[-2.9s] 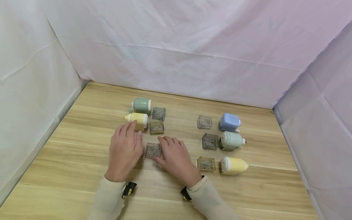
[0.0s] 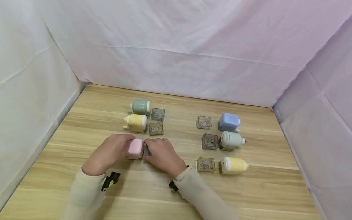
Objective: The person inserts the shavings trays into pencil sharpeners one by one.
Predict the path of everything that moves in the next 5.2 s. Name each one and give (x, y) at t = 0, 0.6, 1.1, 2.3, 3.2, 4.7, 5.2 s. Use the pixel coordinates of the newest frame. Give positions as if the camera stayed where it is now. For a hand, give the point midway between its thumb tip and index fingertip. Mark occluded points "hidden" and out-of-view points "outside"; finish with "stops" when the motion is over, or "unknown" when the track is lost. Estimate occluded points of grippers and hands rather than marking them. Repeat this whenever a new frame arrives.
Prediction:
left hand: (132, 148) (132, 149) (132, 148) (132, 149) (133, 149) (134, 115) (134, 115)
right hand: (143, 153) (148, 149) (149, 160) (145, 161) (142, 162) (153, 119) (156, 126)

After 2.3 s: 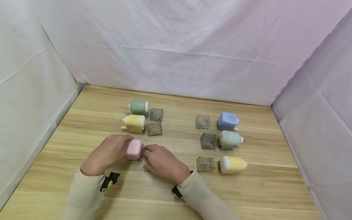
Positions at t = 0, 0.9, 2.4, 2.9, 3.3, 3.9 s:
left hand: (131, 149) (132, 149) (132, 115) (132, 116) (134, 119) (133, 123)
right hand: (143, 162) (141, 162) (151, 119) (155, 126) (158, 127) (157, 127)

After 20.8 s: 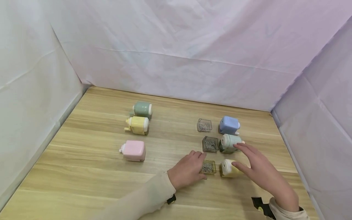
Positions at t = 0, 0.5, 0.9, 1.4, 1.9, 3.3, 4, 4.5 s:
clear yellow shavings tray: (208, 167) (209, 168) (208, 168) (209, 168) (212, 168) (220, 168) stops
left hand: (207, 168) (205, 171) (205, 170) (205, 170) (207, 170) (221, 172) (218, 165) (217, 176)
right hand: (234, 155) (236, 157) (236, 164) (236, 170) stops

